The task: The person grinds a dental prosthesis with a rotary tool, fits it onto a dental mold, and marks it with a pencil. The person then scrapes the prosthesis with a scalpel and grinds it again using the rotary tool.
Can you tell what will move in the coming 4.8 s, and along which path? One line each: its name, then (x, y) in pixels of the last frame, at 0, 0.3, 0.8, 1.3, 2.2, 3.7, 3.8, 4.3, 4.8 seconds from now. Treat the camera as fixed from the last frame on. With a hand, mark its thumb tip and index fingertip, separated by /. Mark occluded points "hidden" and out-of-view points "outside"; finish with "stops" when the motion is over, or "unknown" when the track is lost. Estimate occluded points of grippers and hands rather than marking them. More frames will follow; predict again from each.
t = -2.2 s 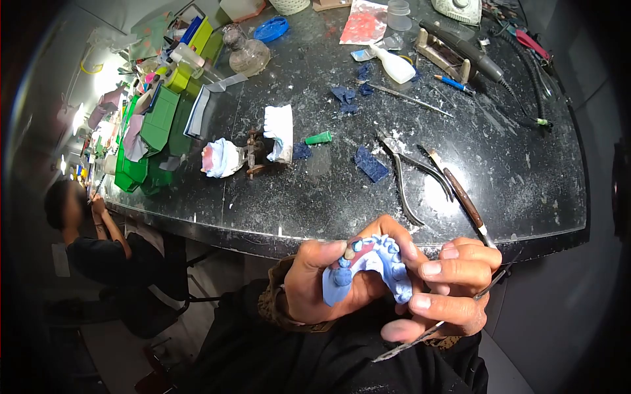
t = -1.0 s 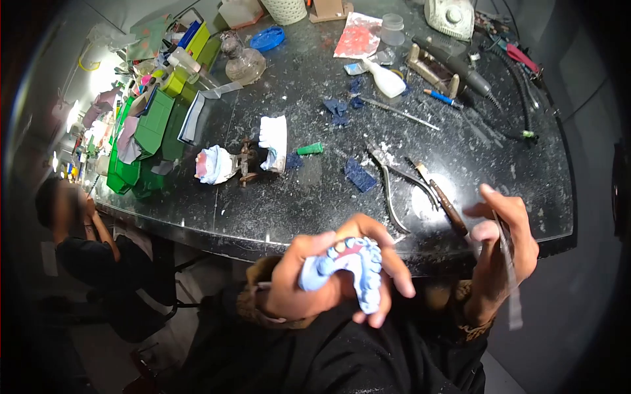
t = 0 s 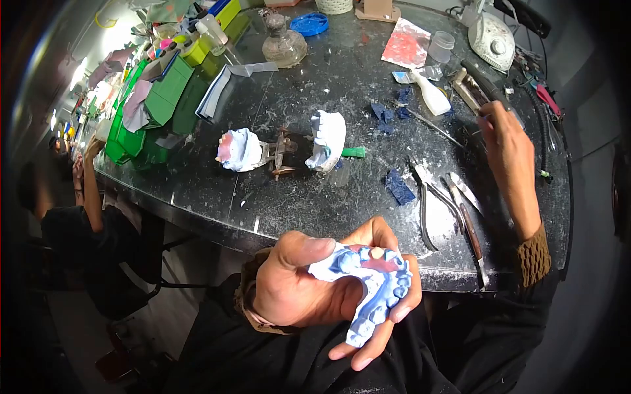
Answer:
light blue horseshoe dental mold: (375, 278) (382, 277) (413, 311) (424, 313) (425, 309) (413, 312) stops
small pink dental prosthesis: (379, 262) (386, 263) (415, 296) (423, 298) (425, 295) (425, 310) stops
short blue pencil: (517, 164) (543, 201) (441, 330) (440, 313) (439, 310) (441, 330) (441, 330) (438, 333) (441, 329)
left hand: (314, 228)/(405, 255) (337, 254)/(416, 251) (399, 325)/(422, 282) (418, 324)/(428, 281) (420, 320)/(427, 278) (414, 346)/(434, 285) (414, 345)/(431, 284) (412, 343)/(430, 284) (413, 342)/(435, 283)
right hand: (484, 124)/(488, 115) (517, 186)/(520, 170) (420, 346)/(441, 331) (423, 337)/(449, 312) (429, 325)/(448, 308) (424, 338)/(443, 330) (424, 339)/(443, 329) (428, 338)/(441, 331) (430, 332)/(449, 325)

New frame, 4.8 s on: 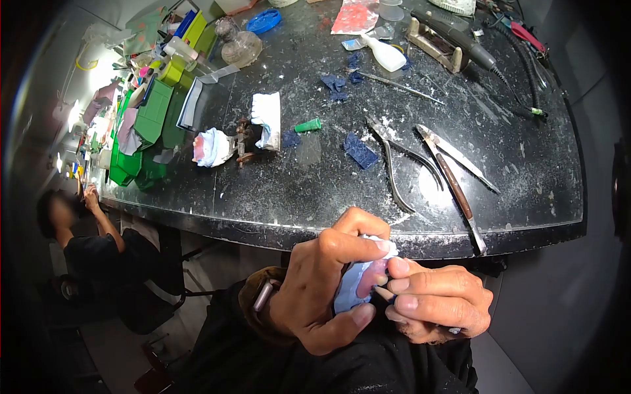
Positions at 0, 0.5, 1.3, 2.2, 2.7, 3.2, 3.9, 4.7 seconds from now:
light blue horseshoe dental mold: (356, 280) (363, 285) (367, 284) (365, 285) (345, 299) (335, 295) (342, 289) (345, 290)
small pink dental prosthesis: (372, 277) (382, 285) (383, 284) (381, 286) (348, 310) (338, 308) (345, 302) (346, 304)
short blue pencil: (396, 301) (425, 303) (430, 301) (425, 305) (421, 331) (364, 335) (372, 326) (375, 327)
left hand: (367, 317)/(377, 243) (374, 323)/(380, 246) (354, 333)/(378, 246) (359, 317)/(378, 249) (309, 321)/(375, 262) (304, 322)/(361, 263) (317, 314)/(365, 258) (318, 319)/(368, 260)
right hand: (383, 304)/(396, 296) (390, 317)/(422, 294) (395, 312)/(414, 296) (389, 311)/(409, 299) (390, 343)/(426, 337) (348, 342)/(363, 341) (367, 326)/(368, 329) (370, 338)/(373, 332)

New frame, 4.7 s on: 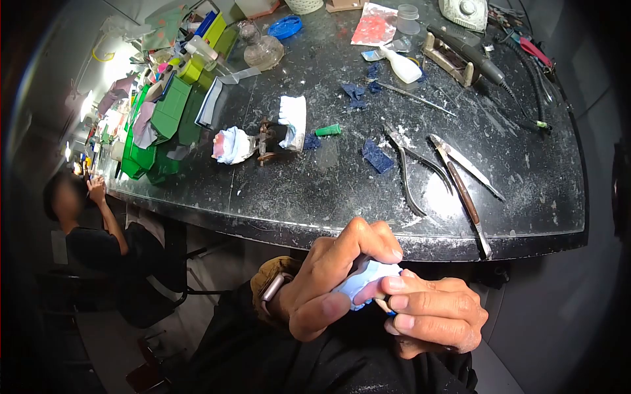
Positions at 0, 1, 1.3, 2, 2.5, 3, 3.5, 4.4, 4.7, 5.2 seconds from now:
light blue horseshoe dental mold: (367, 279) (355, 286) (355, 285) (349, 285) (350, 282) (348, 283) (363, 291) (391, 285) (392, 284) (370, 278)
small pink dental prosthesis: (368, 292) (360, 302) (360, 300) (349, 300) (351, 297) (350, 299) (375, 303) (402, 294) (402, 292) (391, 285)
short blue pencil: (393, 314) (396, 317) (394, 318) (414, 313) (405, 313) (402, 311) (441, 290) (441, 305) (461, 273) (472, 167)
left hand: (343, 304)/(387, 253) (331, 314)/(377, 254) (331, 309)/(376, 253) (307, 302)/(381, 271) (310, 300)/(381, 271) (311, 307)/(377, 273) (361, 322)/(386, 263) (406, 302)/(399, 287) (405, 298)/(396, 285) (390, 306)/(369, 253)
right hand: (389, 325)/(392, 318) (375, 323)/(397, 316) (379, 320)/(397, 315) (383, 324)/(404, 306) (378, 320)/(398, 306) (376, 316)/(395, 304) (433, 300)/(441, 284) (430, 316)/(442, 299) (439, 269)/(461, 264) (476, 182)/(489, 161)

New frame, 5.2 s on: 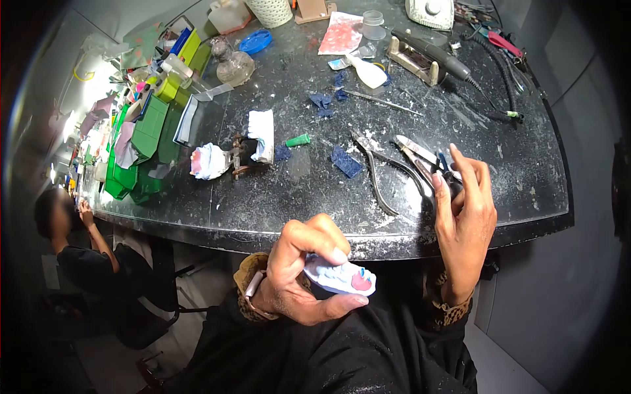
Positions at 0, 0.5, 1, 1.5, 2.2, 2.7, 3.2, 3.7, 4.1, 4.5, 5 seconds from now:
light blue horseshoe dental mold: (340, 277) (339, 281) (297, 273) (289, 283) (308, 276) (310, 263) (313, 256) stops
small pink dental prosthesis: (361, 282) (347, 281) (292, 276) (286, 290) (311, 279) (313, 261) (316, 255) (318, 253) (316, 257) stops
short blue pencil: (443, 163) (455, 141) stops
wooden-handled wax knife: (424, 172) (424, 172) (422, 177) (452, 175) (389, 279) (371, 277) (375, 268) (362, 269) (378, 266) (369, 269) (362, 273)
left hand: (365, 303)/(335, 252) (359, 304)/(333, 235) (333, 288)/(335, 249) (312, 288)/(324, 265) (319, 288)/(336, 255) (323, 273)/(334, 250) (325, 265)/(330, 239) (330, 256)/(331, 232) (323, 267)/(330, 241) (329, 264)/(330, 236) (329, 264)/(330, 238)
right hand: (445, 176)/(456, 155) (359, 295)/(357, 262) (434, 197)/(438, 180) (459, 204)/(456, 169) (386, 285)/(349, 264) (366, 283)/(344, 257) (370, 275)/(344, 250) (361, 275)/(338, 248) (370, 273)/(352, 249) (362, 273)/(345, 251) (353, 282)/(345, 257)

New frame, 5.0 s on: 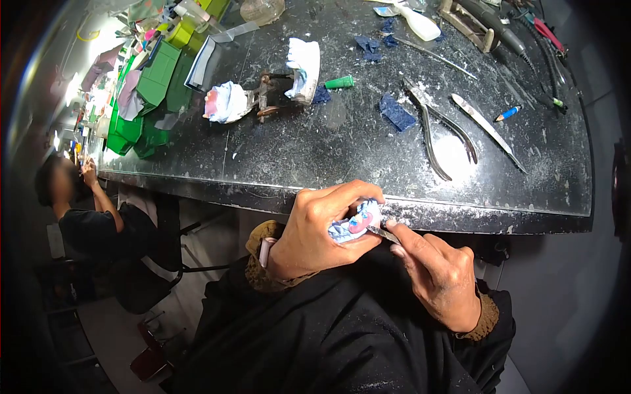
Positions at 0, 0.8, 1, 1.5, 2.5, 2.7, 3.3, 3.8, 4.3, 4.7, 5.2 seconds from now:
light blue horseshoe dental mold: (356, 223) (356, 223) (356, 224) (351, 225) (360, 235) (380, 244) (402, 249) (407, 261) (375, 164) (376, 155) (370, 155)
small pink dental prosthesis: (360, 224) (358, 227) (358, 227) (355, 227) (362, 237) (380, 259) (424, 262) (467, 263) (464, 251) (475, 261) (470, 280)
wooden-handled wax knife: (410, 245) (408, 246) (410, 245) (433, 245) (464, 144) (489, 129) stops
left hand: (370, 232)/(378, 200) (370, 230)/(377, 199) (370, 232)/(378, 201) (370, 237)/(376, 204) (380, 240)/(395, 203) (389, 243)/(407, 185) (418, 273)/(447, 224) (404, 270)/(449, 234) (390, 197)/(399, 107) (390, 191)/(390, 113) (431, 312)/(463, 258)
right hand: (396, 255)/(393, 224) (397, 254)/(393, 223) (395, 256)/(393, 224) (413, 251)/(400, 222) (476, 163)/(472, 130) (428, 249)/(429, 214) (414, 286)/(412, 260) (442, 271)/(444, 246) (458, 248)/(446, 253) (485, 269)/(442, 272) (484, 289)/(428, 289)

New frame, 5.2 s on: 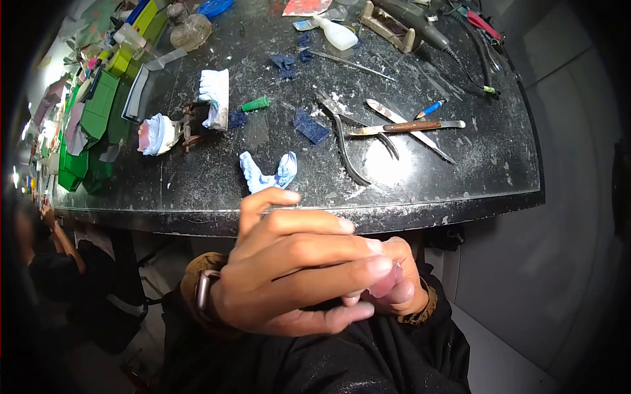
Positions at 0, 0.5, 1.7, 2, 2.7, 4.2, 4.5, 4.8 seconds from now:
small pink dental prosthesis: (385, 281) (378, 283) (362, 300) (370, 309) (376, 326) (369, 217) (359, 220) (318, 230)
left hand: (357, 313)/(366, 262) (374, 309)/(368, 273) (357, 335)/(351, 289) (356, 323)/(351, 308) (358, 322)/(354, 326) (363, 235)/(357, 190) (359, 240)/(349, 204) (309, 246)/(289, 227)
right hand: (400, 288)/(344, 293) (381, 301)/(331, 292) (352, 312)/(374, 294) (352, 315)/(374, 297) (356, 331)/(375, 310) (351, 243)/(370, 195) (354, 246)/(366, 200) (424, 13)/outside

